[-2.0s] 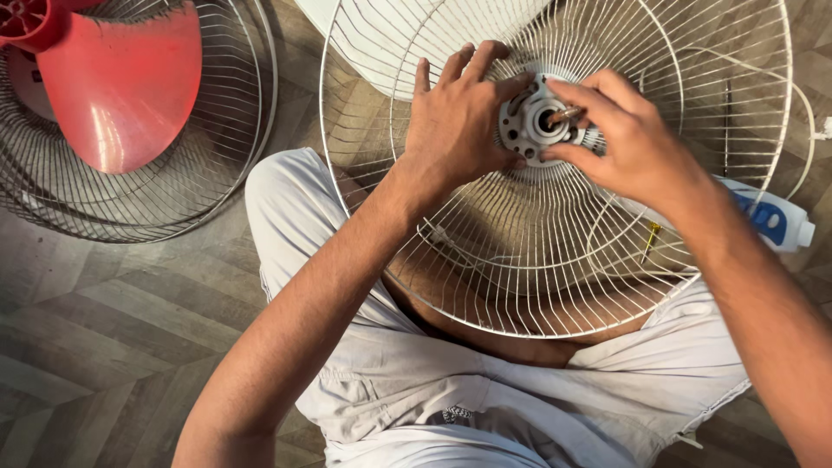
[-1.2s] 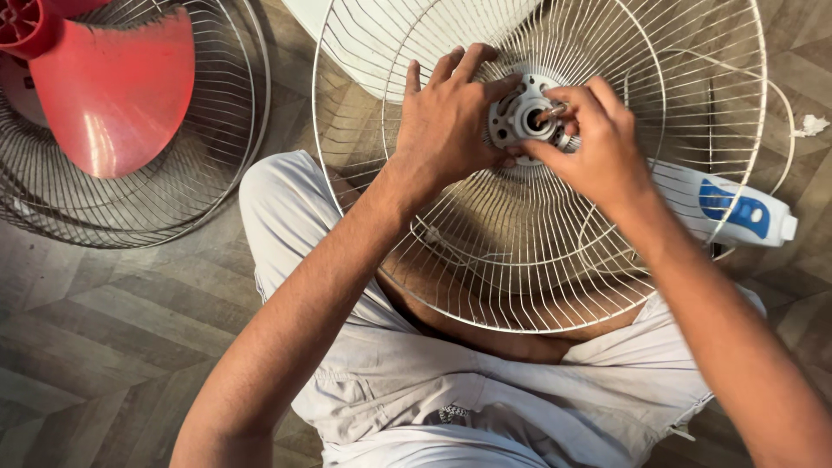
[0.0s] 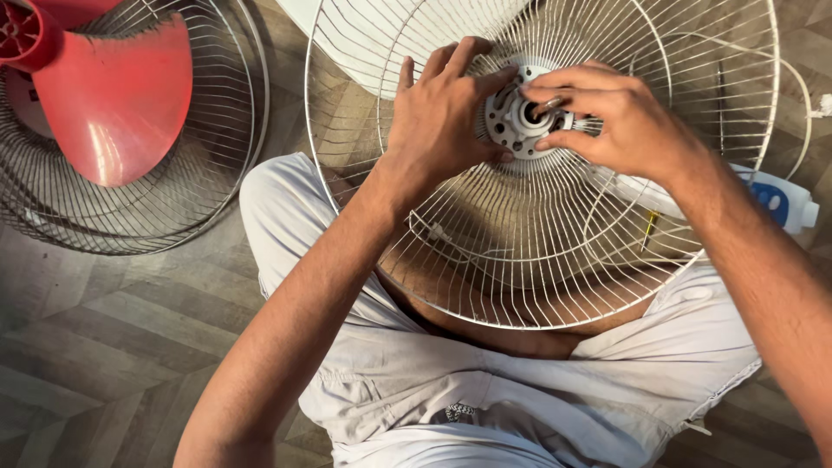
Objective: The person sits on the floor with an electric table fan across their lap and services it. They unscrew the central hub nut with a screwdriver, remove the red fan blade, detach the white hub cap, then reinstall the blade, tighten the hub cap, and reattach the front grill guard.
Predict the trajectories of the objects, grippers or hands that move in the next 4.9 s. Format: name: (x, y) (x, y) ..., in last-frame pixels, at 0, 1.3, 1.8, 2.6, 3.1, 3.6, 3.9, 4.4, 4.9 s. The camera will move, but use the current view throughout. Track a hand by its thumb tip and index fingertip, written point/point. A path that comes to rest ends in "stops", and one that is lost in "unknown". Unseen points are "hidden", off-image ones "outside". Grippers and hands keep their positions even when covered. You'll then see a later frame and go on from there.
white wire rear fan guard: (533, 112) (537, 111) (538, 117) (539, 117) (538, 121) (534, 120) (537, 121) (539, 125) (543, 125)
white plastic guard locking nut: (532, 113) (536, 114) (538, 119) (539, 119) (540, 121) (534, 121) (537, 123) (540, 127) (544, 127)
right hand: (538, 151)/(525, 107) (548, 155)/(535, 98) (533, 148)/(559, 100) (526, 167)/(552, 74) (558, 165)/(545, 99) (520, 158)/(556, 111) (547, 160)/(549, 105) (532, 168)/(534, 109) (522, 140)/(567, 119)

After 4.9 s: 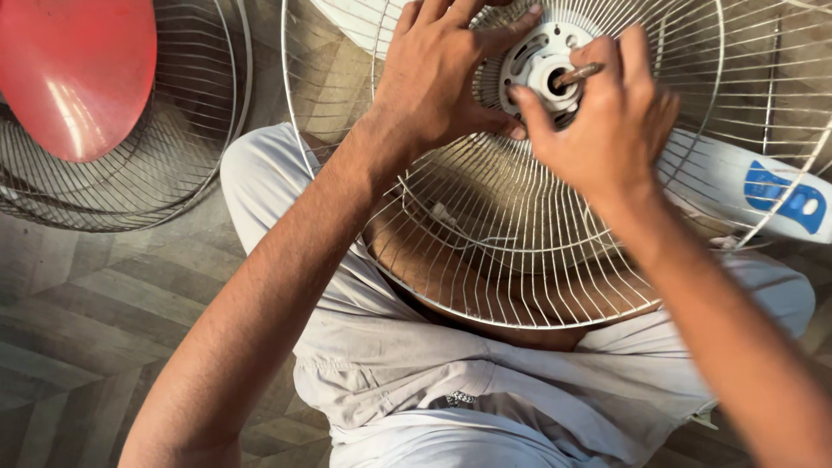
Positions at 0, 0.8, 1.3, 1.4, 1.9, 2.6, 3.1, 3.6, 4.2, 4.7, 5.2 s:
white wire rear fan guard: (556, 81) (550, 75) (550, 74) (549, 74) (551, 73) (549, 72) (547, 75) (546, 71) (544, 64) (548, 68) (508, 86)
white plastic guard locking nut: (558, 82) (550, 77) (550, 76) (550, 77) (551, 77) (550, 75) (548, 78) (548, 76) (500, 112) stops
left hand: (510, 143)/(532, 13) (509, 141)/(526, 11) (509, 140)/(521, 12) (506, 137)/(520, 12) (508, 120)/(526, 11) (505, 143)/(527, 9) (509, 145)/(521, 15) (507, 137)/(521, 13) (497, 131)/(520, 20) (335, 124)/(339, 73) (275, 175)/(278, 124)
right hand: (531, 98)/(585, 72) (538, 120)/(545, 45) (518, 109)/(560, 53) (516, 104)/(563, 61) (517, 86)/(576, 69) (527, 115)/(541, 50) (525, 112)/(549, 59) (520, 99)/(567, 59) (668, 119)/(770, 69) (758, 150)/(757, 126) (746, 164)/(743, 133)

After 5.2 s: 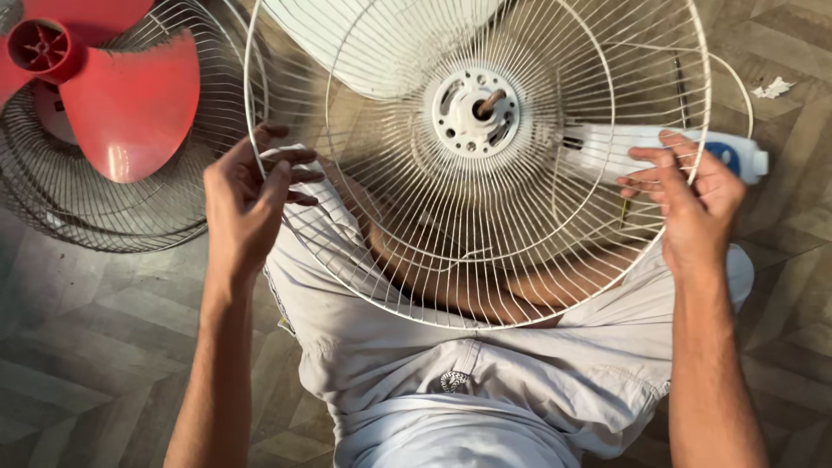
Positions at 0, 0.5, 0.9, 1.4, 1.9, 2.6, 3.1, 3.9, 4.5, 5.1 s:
white wire rear fan guard: (476, 112) (472, 125) (469, 123) (469, 123) (472, 134) (487, 141) (478, 132) (461, 116) (461, 116) (415, 99)
red three-blade fan propeller: (42, 47) (42, 47) (42, 47) (42, 47) (68, 55) (59, 84) outside (212, 226) (418, 174) (457, 121)
left hand: (284, 165)/(289, 127) (290, 180)/(290, 147) (251, 174)/(226, 151) (75, 197)/(61, 196) (103, 67)/(51, 40) (36, 79)/outside outside (246, 147)/(258, 136) (328, 200)/(341, 191) (218, 198)/(237, 176)
right hand: (663, 157)/(660, 136) (647, 167)/(644, 144) (674, 163)/(653, 141) (735, 200)/(703, 175) (710, 215)/(677, 200) (699, 207)/(670, 205) unknown

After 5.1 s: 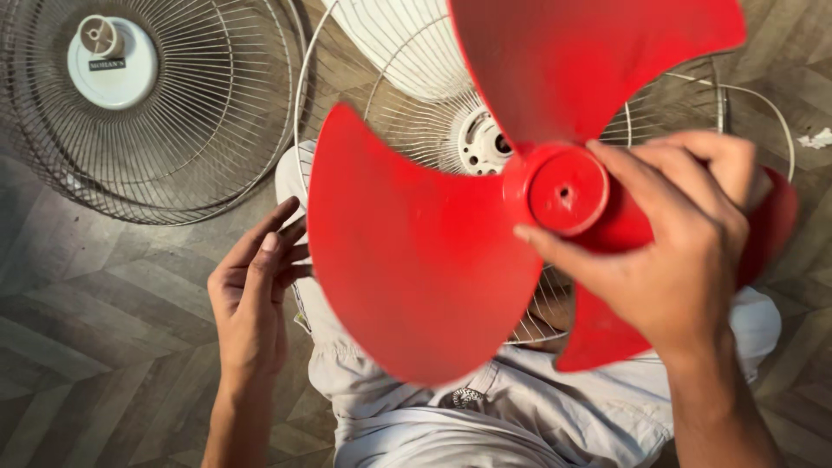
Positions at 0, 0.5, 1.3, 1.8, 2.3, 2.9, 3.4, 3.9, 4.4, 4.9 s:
white wire rear fan guard: (501, 140) (507, 138) (515, 132) (518, 130) (501, 128) (495, 137) (478, 127) (467, 130) (474, 133) (478, 122)
red three-blade fan propeller: (563, 191) (529, 145) (527, 149) (527, 145) (534, 139) (555, 130) (635, 93) (615, 58) (585, 71) (567, 87)
left hand: (272, 238)/(288, 205) (300, 238)/(300, 213) (313, 227)/(306, 207) (308, 212)/(305, 196) (321, 219)/(305, 192) (309, 225)/(291, 197) (282, 233)/(266, 210) (269, 233)/(256, 215) (282, 236)/(262, 217) (289, 241)/(267, 218)
right hand: (533, 219)/(595, 151) (501, 180)/(557, 118) (491, 177)/(559, 140) (495, 173)/(558, 137) (524, 179)/(539, 105) (547, 174)/(547, 86) (575, 155)/(570, 69) (592, 125)/(586, 61) (578, 119)/(571, 64) (555, 140)/(561, 41)

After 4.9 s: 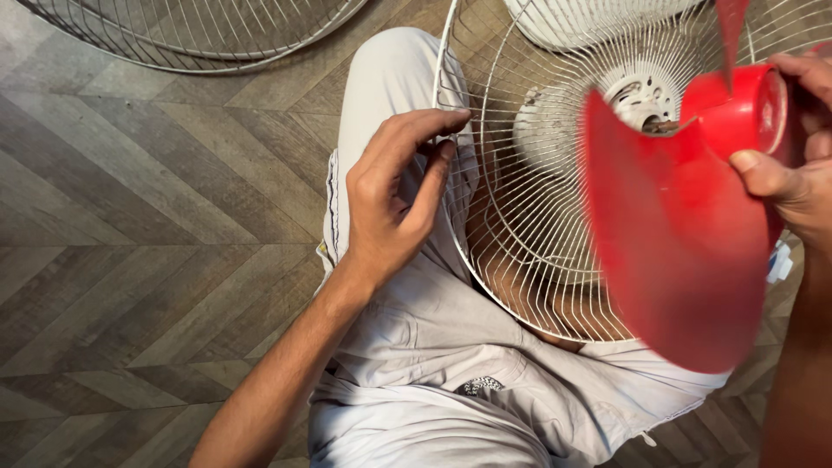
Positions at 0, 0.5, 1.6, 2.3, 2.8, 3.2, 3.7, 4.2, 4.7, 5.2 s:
white wire rear fan guard: (640, 109) (645, 116) (643, 117) (662, 120) (661, 125) (664, 113) (683, 116) (704, 115) (667, 128) (667, 128)
red three-blade fan propeller: (744, 114) (731, 120) (708, 125) (706, 119) (696, 127) (715, 122) (727, 143) (665, 196) (586, 237) (580, 237)
left hand: (446, 153)/(457, 115) (447, 150)/(462, 114) (450, 146)/(460, 110) (447, 146)/(425, 98) (452, 149)/(417, 93) (466, 139)/(439, 87) (476, 151)/(458, 88) (552, 168)/(567, 106) (627, 199)/(611, 153) (671, 192)/(622, 154)
right hand: (731, 159)/(780, 72) (696, 166)/(763, 98) (723, 157)/(699, 88) (687, 157)/(728, 72) (701, 175)/(696, 93) (669, 154)/(732, 66) (695, 182)/(726, 92) (783, 226)/(824, 178) (706, 284)/(701, 275) (701, 276)/(700, 261)

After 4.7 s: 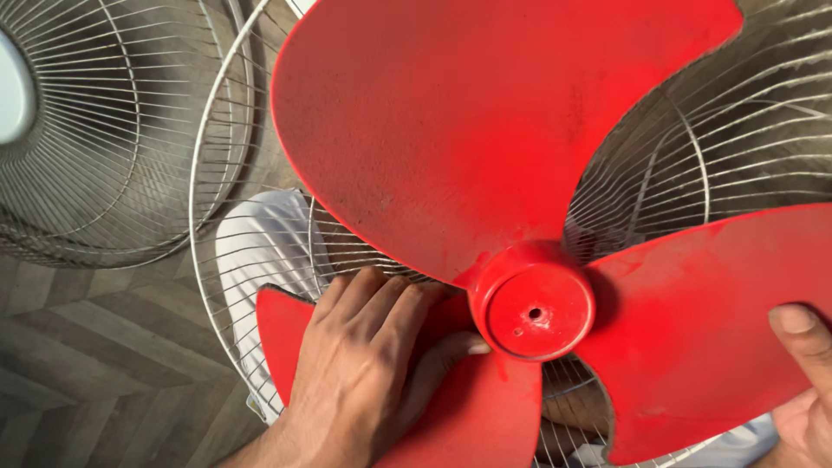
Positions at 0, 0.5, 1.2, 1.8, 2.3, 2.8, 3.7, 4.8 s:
red three-blade fan propeller: (533, 309) (532, 307) (517, 282) (502, 316) (455, 350) (446, 357) (534, 397) (534, 397)
white ribbed hub cap: hidden hidden outside outside outside outside outside (569, 336)
left hand: (470, 343)/(435, 285) (500, 345)/(447, 286) (491, 319)/(440, 284) (269, 410)/(217, 374) (318, 370)/(192, 308) (313, 367)/(208, 304) outside (479, 423)/(425, 342)
right hand: (782, 313)/(775, 296) (760, 309)/(759, 280) (745, 281)/(830, 252) (528, 295)/(519, 278) (504, 272)/(506, 269) (501, 263)/(503, 261) outside (540, 361)/(673, 302)

